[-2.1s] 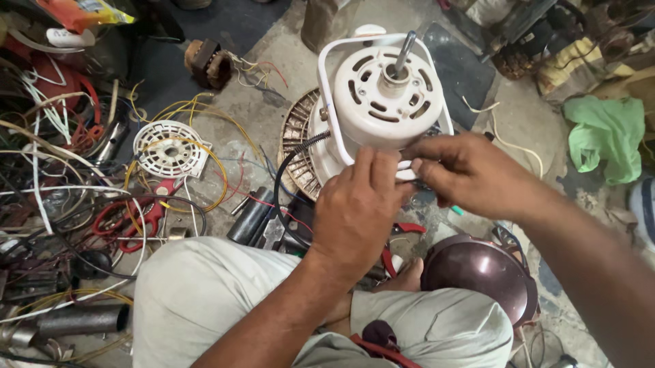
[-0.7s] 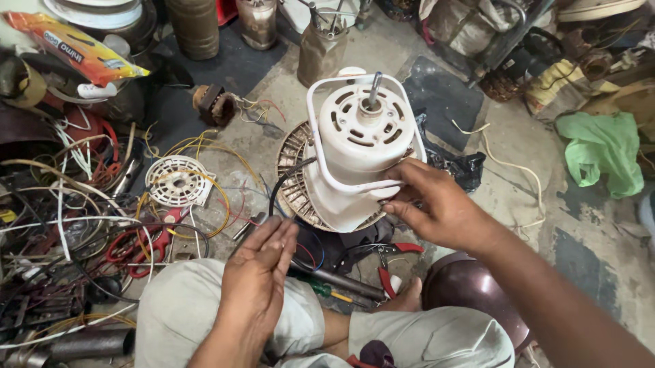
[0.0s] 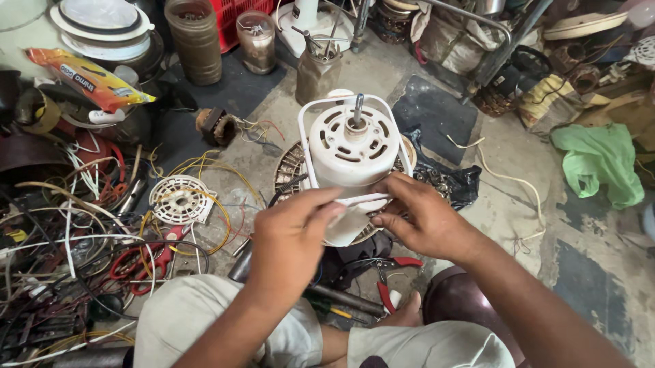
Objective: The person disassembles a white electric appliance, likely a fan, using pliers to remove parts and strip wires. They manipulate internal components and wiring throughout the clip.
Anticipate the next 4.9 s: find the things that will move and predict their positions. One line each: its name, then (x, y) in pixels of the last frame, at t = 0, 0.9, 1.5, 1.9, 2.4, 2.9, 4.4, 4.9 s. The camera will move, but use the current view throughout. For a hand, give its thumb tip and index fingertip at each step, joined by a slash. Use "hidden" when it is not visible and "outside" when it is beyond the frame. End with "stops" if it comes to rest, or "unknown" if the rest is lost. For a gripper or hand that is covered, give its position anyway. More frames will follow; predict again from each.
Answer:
left hand: (326, 208)/(330, 186) (329, 215)/(329, 212) (347, 205)/(354, 198) (353, 201)/(357, 194) (356, 220)/(361, 199) (364, 228)/(367, 202) (359, 227)/(365, 204) (357, 224)/(363, 195)
right hand: (376, 221)/(374, 195) (375, 216)/(375, 193) (375, 217)/(365, 193) (381, 219)/(361, 192) (375, 214)/(361, 189) (372, 215)/(366, 189) (376, 217)/(376, 183) (375, 217)/(374, 183)

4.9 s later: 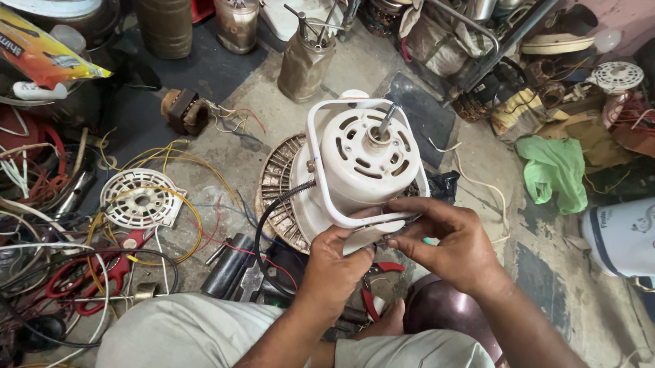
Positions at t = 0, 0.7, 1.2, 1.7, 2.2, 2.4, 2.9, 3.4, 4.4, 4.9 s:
white fan motor with bracket and base: (360, 174) (359, 175) (357, 174) (359, 177) (359, 171) (357, 162) (370, 176) (364, 161) (352, 178) (353, 183)
large red-handled combination pliers: hidden hidden hidden hidden hidden outside outside outside (434, 328) (433, 301)
left hand: (372, 250)/(379, 217) (367, 257)/(381, 214) (361, 252)/(372, 215) (366, 258)/(376, 224) (380, 251)/(378, 227) (381, 234)/(379, 213) (387, 230)/(390, 209) (380, 227)/(382, 198) (391, 243)/(398, 213) (390, 248)/(399, 218)
right hand: (394, 243)/(392, 205) (393, 245)/(388, 211) (391, 242)/(382, 208) (391, 248)/(382, 220) (390, 240)/(380, 208) (397, 233)/(387, 198) (404, 233)/(416, 234) outside/(376, 363) outside/(434, 323) (433, 362)/(442, 294)

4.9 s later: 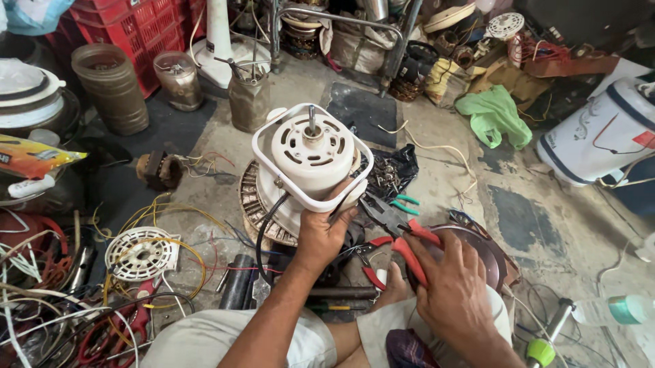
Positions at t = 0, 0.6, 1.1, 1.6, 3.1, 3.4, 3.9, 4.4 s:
large red-handled combination pliers: (403, 237) (401, 254) (402, 245) (408, 238) (409, 245) (409, 236) (401, 242) (406, 238)
right hand: (423, 287)/(408, 229) (424, 309)/(388, 262) (419, 296)/(401, 248) (428, 288)/(415, 240) (435, 295)/(412, 246) (433, 282)/(413, 231) (428, 292)/(408, 243) (425, 284)/(410, 236)

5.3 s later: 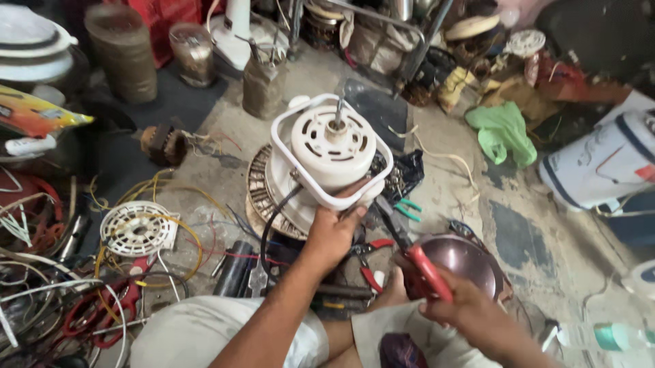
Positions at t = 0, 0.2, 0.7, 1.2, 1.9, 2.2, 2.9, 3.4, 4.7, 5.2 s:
large red-handled combination pliers: (414, 254) (419, 245) (415, 255) (419, 242) (418, 243) (418, 242) (421, 241) (421, 241) (419, 246) (418, 252)
right hand: (427, 314)/(411, 260) (436, 295)/(425, 247) (426, 304)/(415, 255) (436, 285)/(428, 239) (435, 296)/(423, 240) (433, 290)/(426, 240) (441, 297)/(427, 241) (440, 296)/(427, 245) (437, 297)/(420, 247) (430, 301)/(416, 248)

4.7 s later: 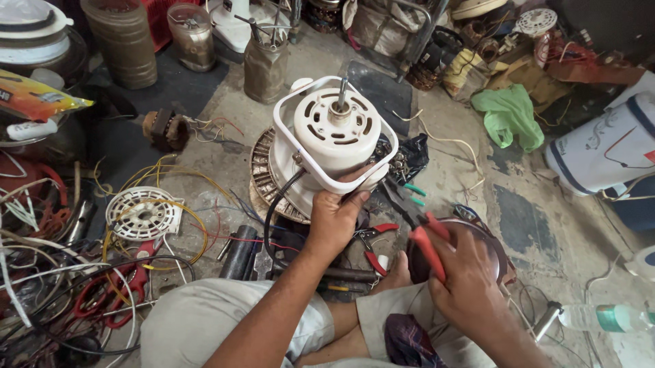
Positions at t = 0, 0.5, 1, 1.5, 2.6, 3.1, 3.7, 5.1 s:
large red-handled combination pliers: (422, 227) (421, 232) (421, 237) (416, 241) (417, 244) (417, 237) (418, 230) (416, 228)
right hand: (439, 277)/(423, 228) (432, 281)/(419, 229) (429, 294)/(403, 238) (436, 287)/(426, 242) (430, 303)/(402, 252) (430, 295)/(415, 233) (429, 283)/(423, 225) (429, 287)/(418, 228)

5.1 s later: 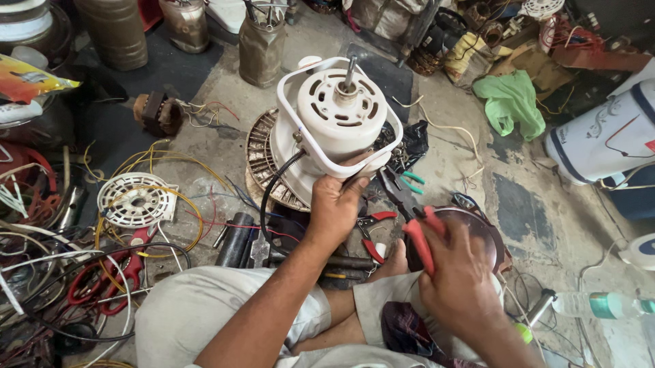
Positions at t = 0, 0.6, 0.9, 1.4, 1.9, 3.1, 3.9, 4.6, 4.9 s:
white fan motor with bracket and base: (333, 128) (332, 129) (330, 125) (332, 126) (333, 128) (349, 133) (336, 138) (351, 170) (349, 171)
large red-handled combination pliers: (417, 219) (419, 217) (411, 222) (416, 221) (416, 219) hidden hidden (404, 301) (404, 301)
left hand: (367, 180)/(372, 157) (368, 180)/(370, 159) (366, 179)/(367, 158) (367, 178)/(368, 158) (368, 178)/(369, 157) (321, 86)/(301, 90) (331, 122)/(297, 112) (319, 128)/(313, 136) (314, 125)/(318, 136)
right hand: (428, 277)/(418, 218) (428, 272)/(425, 219) (415, 282)/(404, 226) (428, 275)/(420, 220) (426, 274)/(417, 219) (416, 241)/(418, 215) (365, 100)/(349, 108) (400, 150)/(389, 149) (387, 148)/(371, 158)

